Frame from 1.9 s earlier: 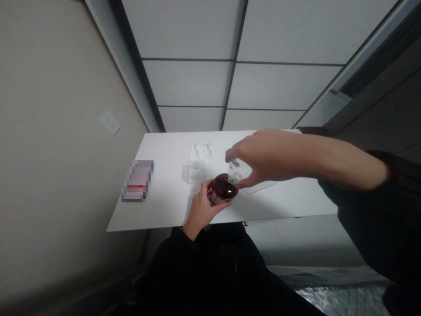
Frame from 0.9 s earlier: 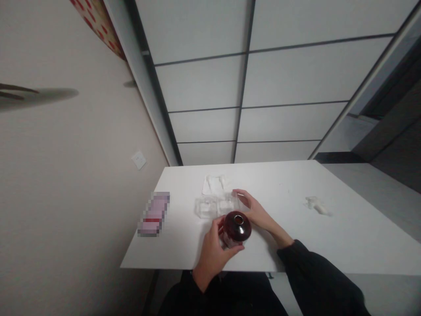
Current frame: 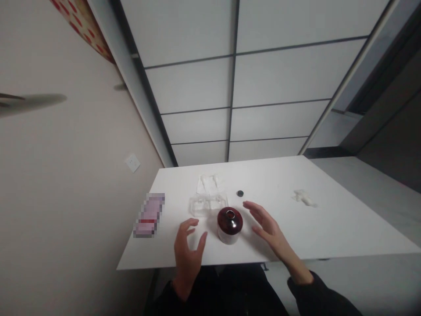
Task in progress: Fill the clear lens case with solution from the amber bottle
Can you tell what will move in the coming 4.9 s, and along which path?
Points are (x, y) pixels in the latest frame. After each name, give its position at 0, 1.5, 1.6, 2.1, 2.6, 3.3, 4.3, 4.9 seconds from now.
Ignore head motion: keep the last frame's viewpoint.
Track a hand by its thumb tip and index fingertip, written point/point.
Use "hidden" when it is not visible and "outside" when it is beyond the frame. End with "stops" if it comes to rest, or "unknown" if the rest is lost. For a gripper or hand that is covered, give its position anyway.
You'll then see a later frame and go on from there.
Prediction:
black bottle cap: (240, 193) hidden hidden hidden (261, 177) (248, 184) stops
left hand: (203, 230)/(196, 221) (199, 223)/(194, 211) (198, 223)/(194, 210) (197, 223)/(189, 208) (197, 223)/(189, 208) (195, 223)/(187, 208) (197, 222)/(188, 208) (196, 227)/(188, 210)
right hand: (248, 223)/(245, 203) (258, 192)/(252, 186) (251, 191)/(246, 185) (245, 196)/(240, 192) (258, 181)/(256, 175) (248, 190)/(250, 187) (248, 192)/(252, 182) (251, 190)/(245, 178)

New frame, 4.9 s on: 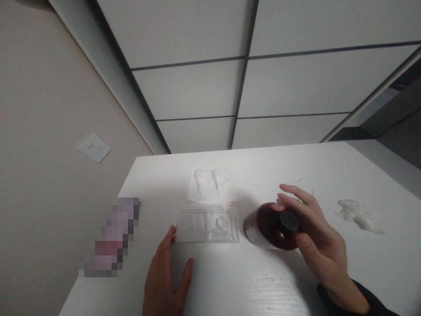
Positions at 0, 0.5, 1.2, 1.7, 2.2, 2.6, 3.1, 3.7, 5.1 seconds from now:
black bottle cap: (289, 220) (289, 221) (288, 221) (290, 222) (291, 222) (302, 221) (262, 190) stops
left hand: (183, 257)/(171, 230) (184, 256)/(171, 229) (186, 256)/(172, 229) (186, 256)/(172, 230) (187, 257)/(172, 230) (186, 257)/(172, 230) (186, 259)/(172, 230) (186, 290)/(173, 252) (208, 314)/(213, 272)
right hand: (293, 232)/(278, 199) (290, 234)/(275, 204) (276, 232)/(286, 212) (273, 230)/(280, 203) (275, 228)/(279, 206) (303, 226)/(302, 205) (262, 193)/(257, 185) (304, 273)/(294, 239) outside

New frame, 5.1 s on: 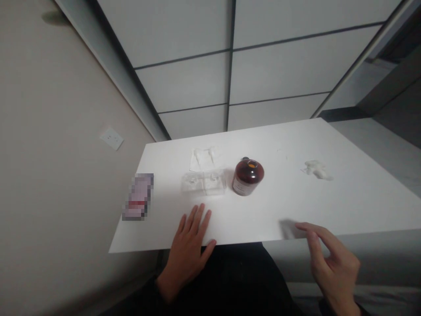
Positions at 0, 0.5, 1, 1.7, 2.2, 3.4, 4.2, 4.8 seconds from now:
amber bottle: (247, 176) (247, 176) (247, 176) (257, 179) (280, 208) (251, 210) stops
clear square container: (193, 183) (193, 183) (193, 183) (177, 190) (223, 218) stops
left hand: (208, 237)/(210, 212) (332, 276)/(341, 249) (154, 198)/(164, 208) (182, 199)/(167, 178) (227, 234)/(215, 203) (228, 234)/(217, 202) stops
right hand: (306, 232)/(297, 229) (368, 253)/(351, 248) (307, 213)/(301, 231) (243, 188)/(264, 165) (265, 218)/(287, 190) (256, 219)/(245, 193) (259, 215)/(240, 192) (260, 213)/(238, 192)

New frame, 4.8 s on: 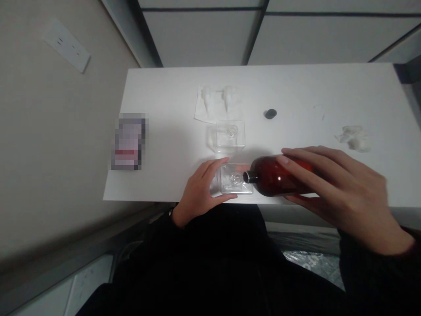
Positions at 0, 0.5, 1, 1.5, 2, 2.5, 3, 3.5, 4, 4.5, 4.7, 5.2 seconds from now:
amber bottle: (281, 176) (282, 175) (284, 175) (287, 173) (288, 173) (288, 173) (285, 174) (285, 173) (287, 173) (288, 172) stops
right hand: (283, 180)/(281, 155) (286, 179)/(282, 154) (291, 178)/(286, 156) (291, 176)/(287, 151) (293, 176)/(289, 151) (292, 175)/(288, 151) (289, 176)/(280, 152) (290, 175)/(279, 157) (292, 176)/(280, 149) (297, 175)/(288, 149) stops

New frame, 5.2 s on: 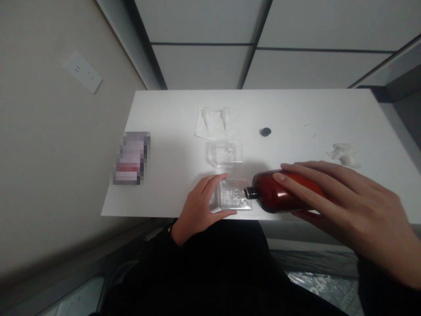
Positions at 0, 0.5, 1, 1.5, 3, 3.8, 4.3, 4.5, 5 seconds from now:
amber bottle: (287, 190) (288, 190) (290, 190) (291, 190) (277, 193) (343, 235) (358, 244) (351, 243) (330, 210)
clear square container: (224, 153) (224, 153) (224, 153) (224, 153) (224, 153) (224, 153) (228, 155) (230, 156) (242, 179)
clear square container: (234, 195) (234, 195) (233, 195) (233, 195) (233, 195) (192, 167) (204, 153) (208, 153) (218, 178)
left hand: (236, 213)/(228, 176) (236, 212)/(228, 176) (236, 213)/(228, 176) (236, 213)/(228, 176) (236, 212)/(228, 176) (194, 178)/(185, 155) (215, 169)/(208, 128) (219, 165)/(219, 127) (233, 199)/(230, 147)
right hand: (294, 192)/(282, 172) (296, 193)/(282, 171) (298, 192)/(283, 172) (306, 191)/(284, 172) (281, 197)/(273, 171) (319, 243)/(360, 215) (334, 252)/(376, 227) (329, 249)/(368, 225) (313, 218)/(344, 190)

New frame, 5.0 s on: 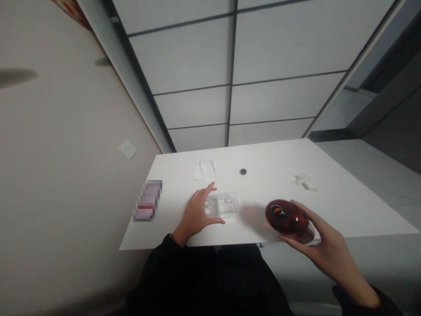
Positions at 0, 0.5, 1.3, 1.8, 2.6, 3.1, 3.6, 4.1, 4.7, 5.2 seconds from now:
amber bottle: (289, 220) (256, 199) (252, 195) (253, 194) (252, 193) stops
left hand: (225, 224)/(216, 183) (227, 219)/(217, 182) (225, 219)/(214, 179) (225, 218)/(214, 180) (226, 218)/(215, 180) (227, 219)/(215, 180) (226, 218)/(215, 179) (227, 218)/(208, 176) (227, 219)/(201, 175) (227, 219)/(202, 175)
right hand: (282, 230)/(289, 203) (255, 207)/(253, 186) (258, 196)/(245, 183) (259, 197)/(244, 184) (260, 196)/(242, 184) (260, 195)/(239, 183) (261, 195)/(241, 183) stops

